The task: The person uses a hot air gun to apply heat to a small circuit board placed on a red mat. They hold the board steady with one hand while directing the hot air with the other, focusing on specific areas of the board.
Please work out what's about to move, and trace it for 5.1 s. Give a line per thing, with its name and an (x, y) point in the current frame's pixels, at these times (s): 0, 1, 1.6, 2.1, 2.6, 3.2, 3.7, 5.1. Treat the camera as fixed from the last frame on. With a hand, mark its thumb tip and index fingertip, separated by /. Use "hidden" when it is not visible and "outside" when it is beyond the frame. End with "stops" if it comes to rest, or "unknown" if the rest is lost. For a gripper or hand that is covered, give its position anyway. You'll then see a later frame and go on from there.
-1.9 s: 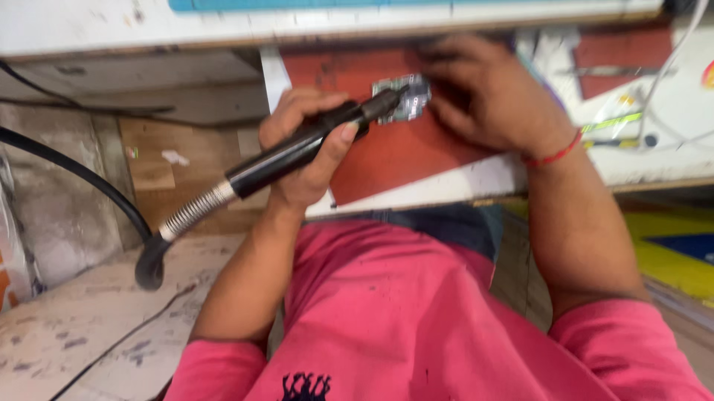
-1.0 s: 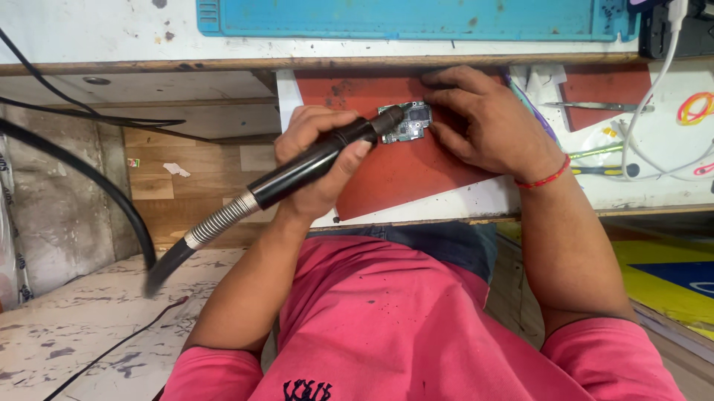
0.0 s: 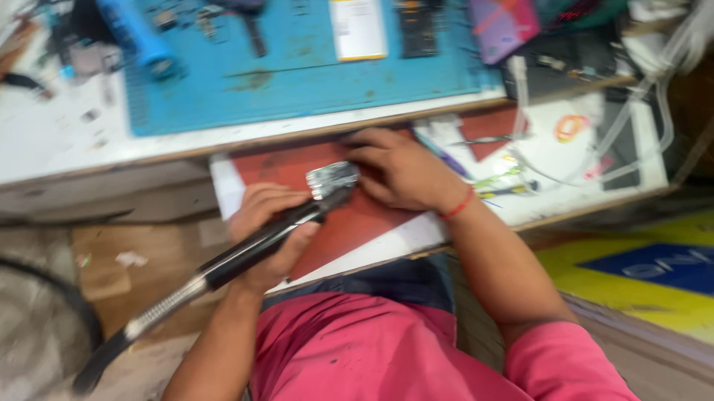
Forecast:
black hot air gun with hose: (259, 243) (253, 243) (252, 247) (259, 250) (255, 247) (250, 243) (260, 248) (244, 244)

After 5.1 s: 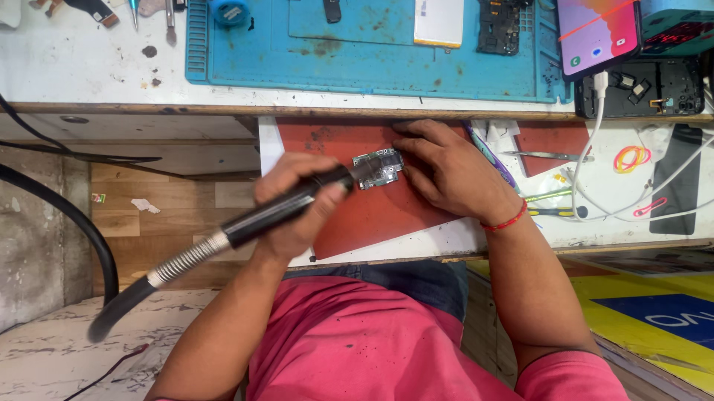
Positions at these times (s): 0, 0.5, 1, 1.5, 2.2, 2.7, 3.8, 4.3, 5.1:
black hot air gun with hose: (284, 208) (284, 205) (279, 201) (292, 214) (286, 208) (293, 209) (299, 217) (283, 210) (291, 213)
left hand: (346, 192)/(335, 167) (345, 189)/(335, 167) (344, 188)/(332, 166) (355, 193)/(344, 169) (343, 204)/(337, 180) (345, 201)/(338, 178) (358, 211)/(349, 181) (344, 197)/(334, 170) (348, 197)/(340, 176)
right hand: (408, 170)/(397, 141) (409, 170)/(397, 142) (408, 170)/(395, 142) (403, 164)/(394, 137) (413, 181)/(409, 150) (406, 178)/(404, 146) (416, 183)/(412, 155) (412, 181)/(407, 153) (411, 180)/(408, 150)

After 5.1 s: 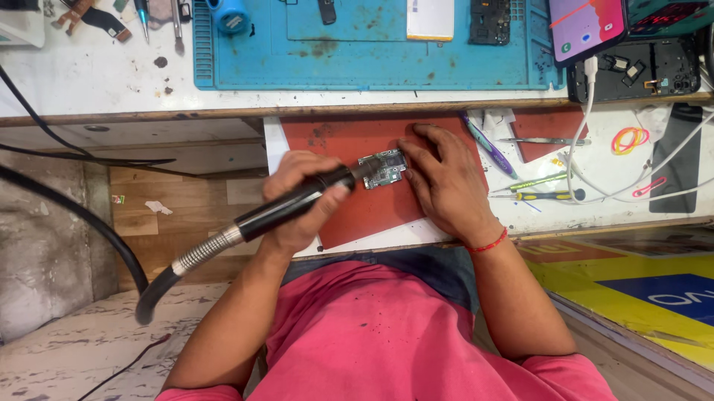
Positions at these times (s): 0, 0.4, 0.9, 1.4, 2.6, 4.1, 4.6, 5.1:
black hot air gun with hose: (292, 205) (290, 205) (292, 203) (307, 212) (292, 203) (304, 210) (309, 216) (311, 215)
left hand: (346, 188)/(338, 168) (345, 183)/(332, 161) (345, 187)/(335, 165) (360, 205)/(349, 176) (346, 182)/(335, 162) (360, 202)/(347, 174) (364, 208)/(353, 180) (363, 208)/(351, 179)

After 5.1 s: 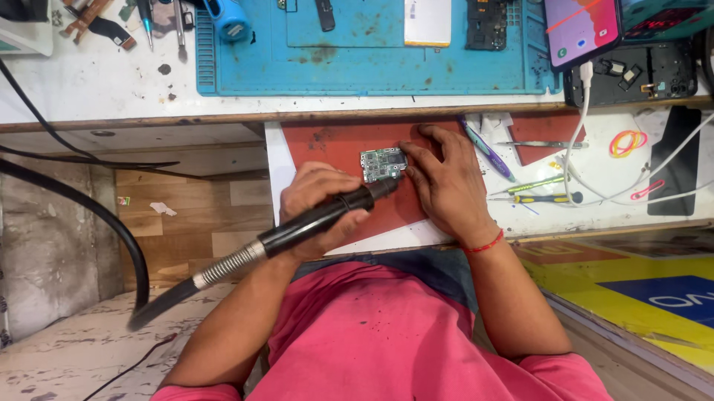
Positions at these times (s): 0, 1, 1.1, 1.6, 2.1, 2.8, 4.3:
black hot air gun with hose: (315, 222) (301, 209) (306, 215) (315, 218) (307, 218) (299, 208) (309, 218)
left hand: (366, 215)/(354, 186) (355, 196)/(341, 171) (361, 210)/(351, 181) (364, 212)/(355, 185) (360, 207)/(350, 183) (346, 187)/(337, 169) (365, 212)/(354, 185)

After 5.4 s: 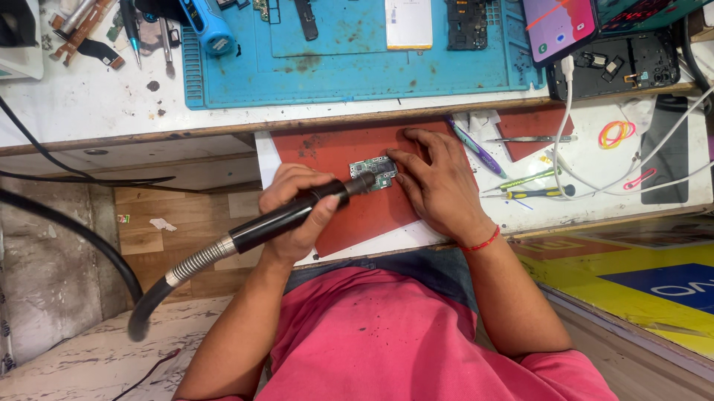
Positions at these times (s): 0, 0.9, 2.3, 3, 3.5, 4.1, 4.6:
black hot air gun with hose: (286, 217) (283, 215) (299, 215) (290, 225) (294, 227) (267, 216) (279, 221)
left hand: (337, 198)/(331, 184) (333, 190)/(322, 175) (333, 204)/(326, 181) (334, 205)/(324, 183) (335, 206)/(324, 186) (326, 199)/(315, 183) (336, 209)/(322, 183)

